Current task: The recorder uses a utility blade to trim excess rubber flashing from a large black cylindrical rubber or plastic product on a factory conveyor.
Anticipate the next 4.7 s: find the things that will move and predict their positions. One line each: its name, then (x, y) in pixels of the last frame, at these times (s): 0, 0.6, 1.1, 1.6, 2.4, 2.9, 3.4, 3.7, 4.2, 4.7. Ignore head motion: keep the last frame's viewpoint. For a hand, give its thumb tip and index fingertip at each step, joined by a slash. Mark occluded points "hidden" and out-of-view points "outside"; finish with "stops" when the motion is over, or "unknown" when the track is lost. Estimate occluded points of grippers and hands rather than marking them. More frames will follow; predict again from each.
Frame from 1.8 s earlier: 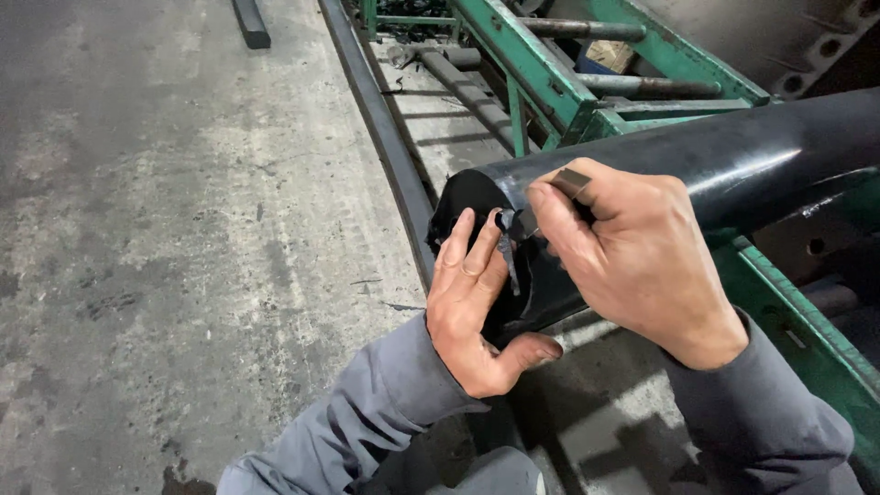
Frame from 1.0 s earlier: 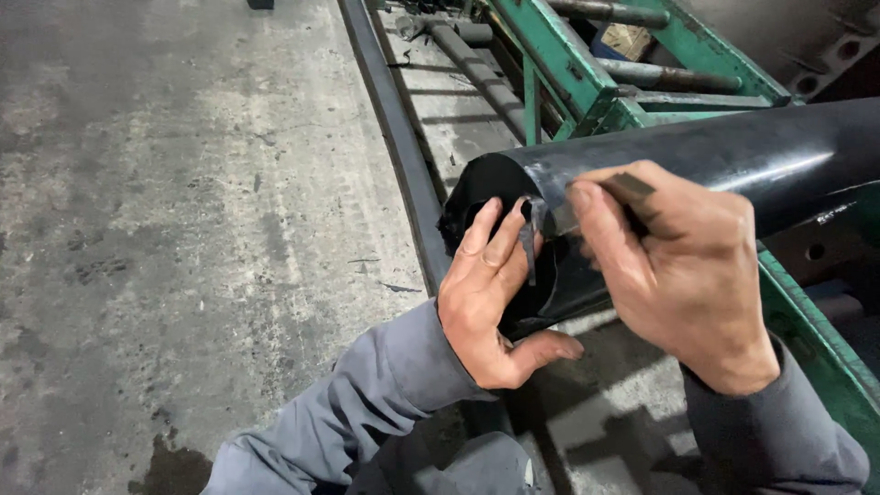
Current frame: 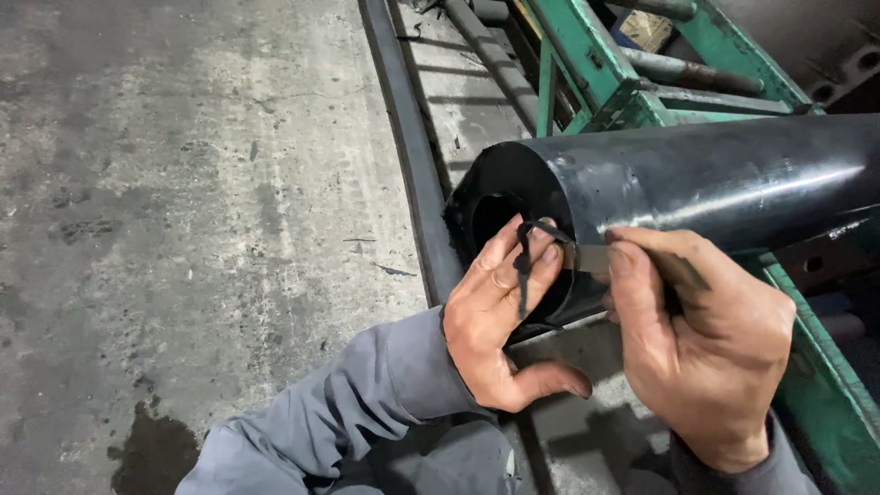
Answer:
flat metal utility blade: (633, 261) (615, 287) (612, 299) (617, 309) (621, 302) (621, 311) (800, 388) (710, 347) (664, 315) (648, 321)
small ragged rubber scrap: (524, 254) (489, 272) (493, 287) (496, 290) (493, 293) (387, 307) hidden hidden hidden hidden
left hand: (582, 394)/(549, 246) (582, 394)/(548, 252) (583, 396)/(553, 254) (579, 401)/(562, 265) (577, 405)/(564, 268) (580, 404)/(563, 269) (594, 393)/(585, 289) (580, 379)/(583, 306) (579, 391)/(580, 263) (579, 381)/(581, 266)
right hand: (622, 247)/(620, 230) (631, 271)/(628, 258) (639, 296)/(640, 278) (642, 314)/(643, 299) (650, 298)/(651, 284) (645, 317)/(646, 299) (833, 416)/(793, 382) (753, 381)/(752, 338) (685, 320)/(682, 308) (668, 331)/(673, 315)

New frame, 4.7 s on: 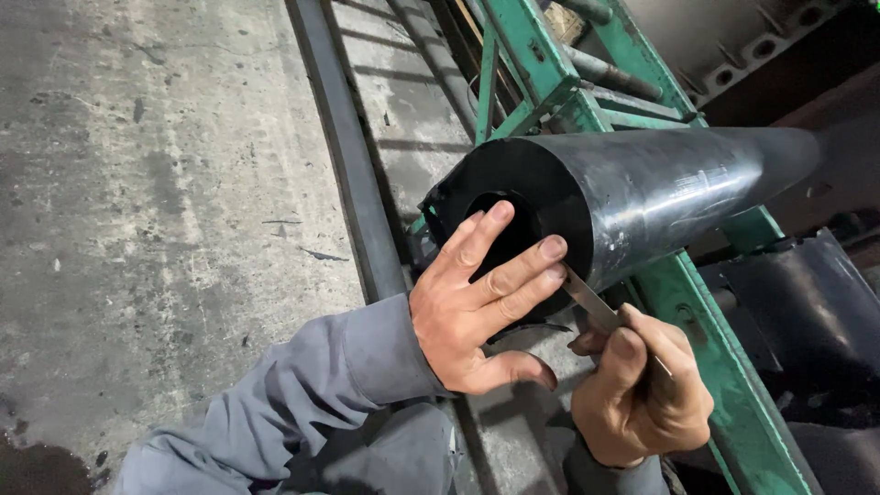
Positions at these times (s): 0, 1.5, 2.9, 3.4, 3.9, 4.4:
flat metal utility blade: (609, 319) (602, 342) (602, 338) (793, 433) hidden hidden
long black rubber flashing strip: hidden (572, 329) (572, 329) (572, 329) (524, 283) (470, 258)
left hand: (547, 378)/(555, 269) (557, 389)/(565, 296) (561, 385)/(563, 293) (568, 351)/(564, 288) (541, 335)/(560, 310) (530, 339)/(536, 321)
right hand: (629, 329)/(629, 313) (625, 368)/(625, 345) (605, 352)/(616, 337) (702, 443)/(719, 430) unknown

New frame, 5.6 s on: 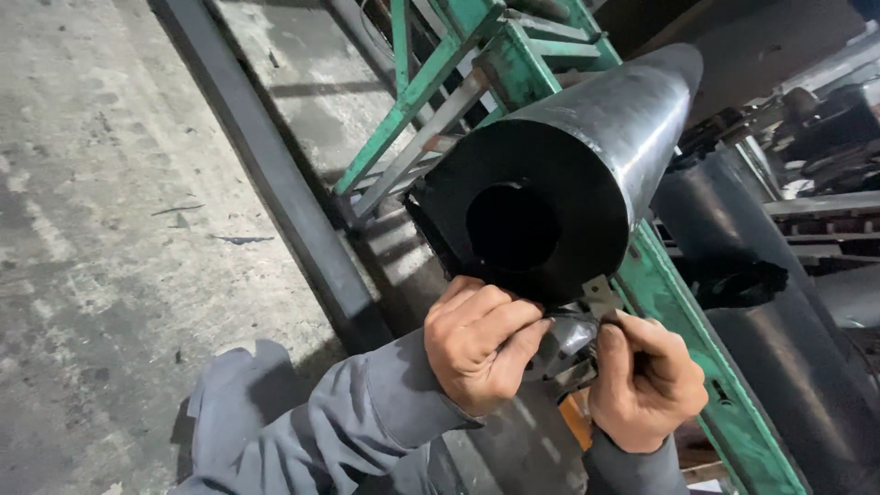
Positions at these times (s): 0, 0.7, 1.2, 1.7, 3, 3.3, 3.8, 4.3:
flat metal utility blade: (602, 302) (582, 320) (587, 334) (587, 331) (563, 362) (559, 362) stops
long black rubber flashing strip: (502, 292) (512, 312) (532, 318) (539, 322) (551, 341) stops
left hand: (545, 320)/(539, 315) (511, 311)/(546, 290) (522, 314)/(556, 295) (533, 311)/(537, 298) (519, 329)/(547, 308) (524, 326)/(539, 306) (515, 331)/(534, 310) (518, 326)/(531, 307)
right hand: (613, 328)/(623, 319) (585, 342)/(596, 335) (582, 347)/(596, 325) (594, 343)/(597, 330) (572, 368)/(580, 360) (570, 369)/(576, 370) (566, 370)/(571, 362) (556, 371)/(564, 363)

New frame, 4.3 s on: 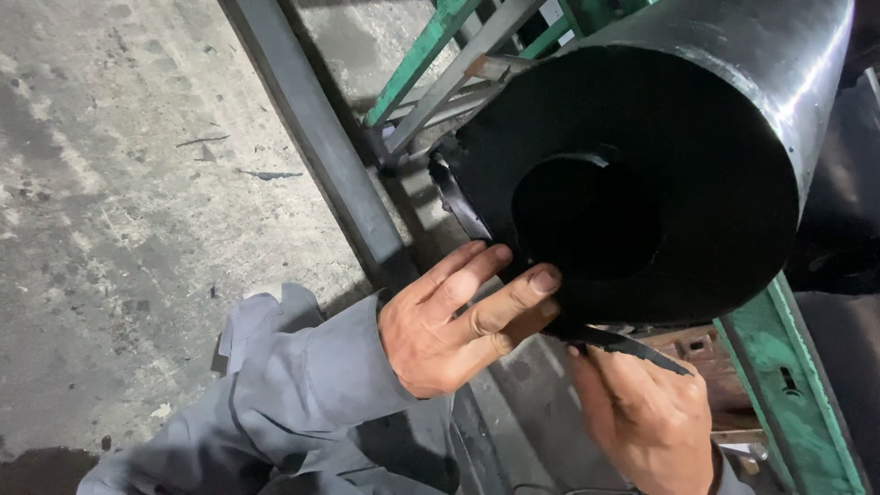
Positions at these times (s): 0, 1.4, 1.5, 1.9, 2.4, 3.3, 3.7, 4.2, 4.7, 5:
flat metal utility blade: (575, 345) (629, 344) (612, 343) (621, 342) (602, 299) (587, 292) (584, 293) (583, 299) (591, 306) (585, 306)
long black rubber flashing strip: (561, 330) (580, 261) (585, 260) (597, 285) (620, 312) (616, 319) (617, 323) (622, 329) (612, 334) (609, 337)
left hand: (526, 313)/(539, 295) (584, 338)/(622, 323) (591, 337)/(623, 324) (590, 345)/(628, 327) (589, 327)/(641, 323) (585, 326)/(621, 319) (588, 330)/(619, 323) (586, 334)/(624, 326) (578, 331)/(616, 325) (576, 334)/(613, 327)
right hand: (576, 357)/(585, 348) (618, 364)/(615, 356) (599, 361)/(587, 358) (614, 362)/(615, 349) (589, 309)/(610, 296) (577, 309)/(586, 294) (570, 311)/(578, 292) (564, 313)/(578, 299) (571, 328)/(594, 308) (563, 334)/(593, 310)

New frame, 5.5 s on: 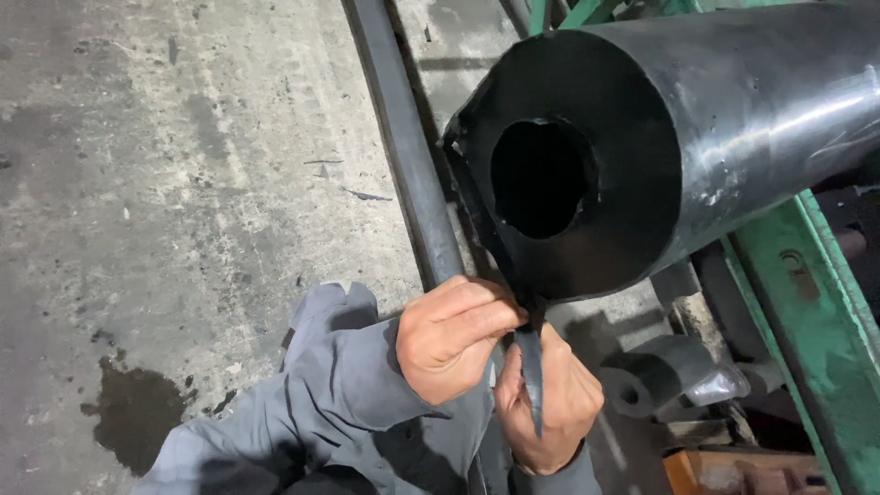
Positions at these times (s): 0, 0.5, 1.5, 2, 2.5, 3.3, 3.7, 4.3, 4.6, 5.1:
flat metal utility blade: (536, 313) (529, 300) (545, 289) (555, 306) (621, 377) (499, 333) (569, 358) (535, 309) (539, 278) (536, 264)
long black rubber flashing strip: (527, 327) (519, 328) (528, 321) (528, 321) (525, 313) (506, 252) (514, 273) (520, 291) (523, 294) (521, 305)
left hand: (500, 324)/(517, 312) (491, 324)/(512, 312) (497, 340)/(518, 330) (506, 338)/(519, 322) (509, 324)/(508, 314) (478, 317)/(468, 282) (530, 308)/(512, 273) (521, 295)/(512, 302) (515, 297)/(520, 314) (511, 305)/(514, 315)
right hand: (518, 340)/(539, 317) (512, 322)/(528, 317) (504, 305)/(534, 287) (542, 322)/(551, 321) (613, 379)/(585, 367) (496, 342)/(482, 342) (557, 358)/(557, 344) (531, 330)/(541, 313) (515, 307)/(522, 304) (500, 301)/(523, 289)

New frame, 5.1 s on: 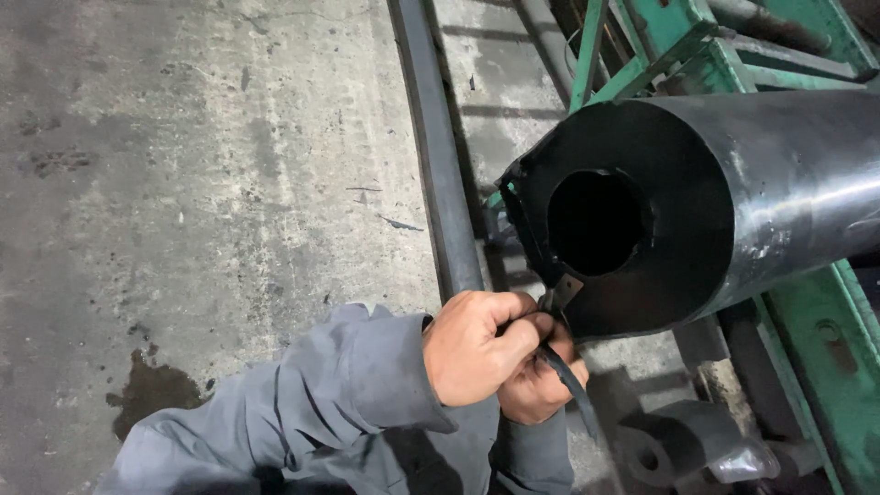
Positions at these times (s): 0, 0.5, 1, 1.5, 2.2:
flat metal utility blade: (561, 296) (554, 278) (548, 258) (538, 229) (542, 224)
long black rubber flashing strip: (542, 330) (532, 317) (524, 303) (515, 296) (497, 298)
left hand: (535, 325)/(534, 337) (527, 326)/(506, 346) (515, 320)/(508, 342) (507, 320)/(490, 342) (485, 326)/(473, 339)
right hand: (518, 324)/(543, 318) (516, 309)/(542, 289) (524, 287)/(540, 276) (520, 266)/(532, 259) (503, 244)/(513, 239)

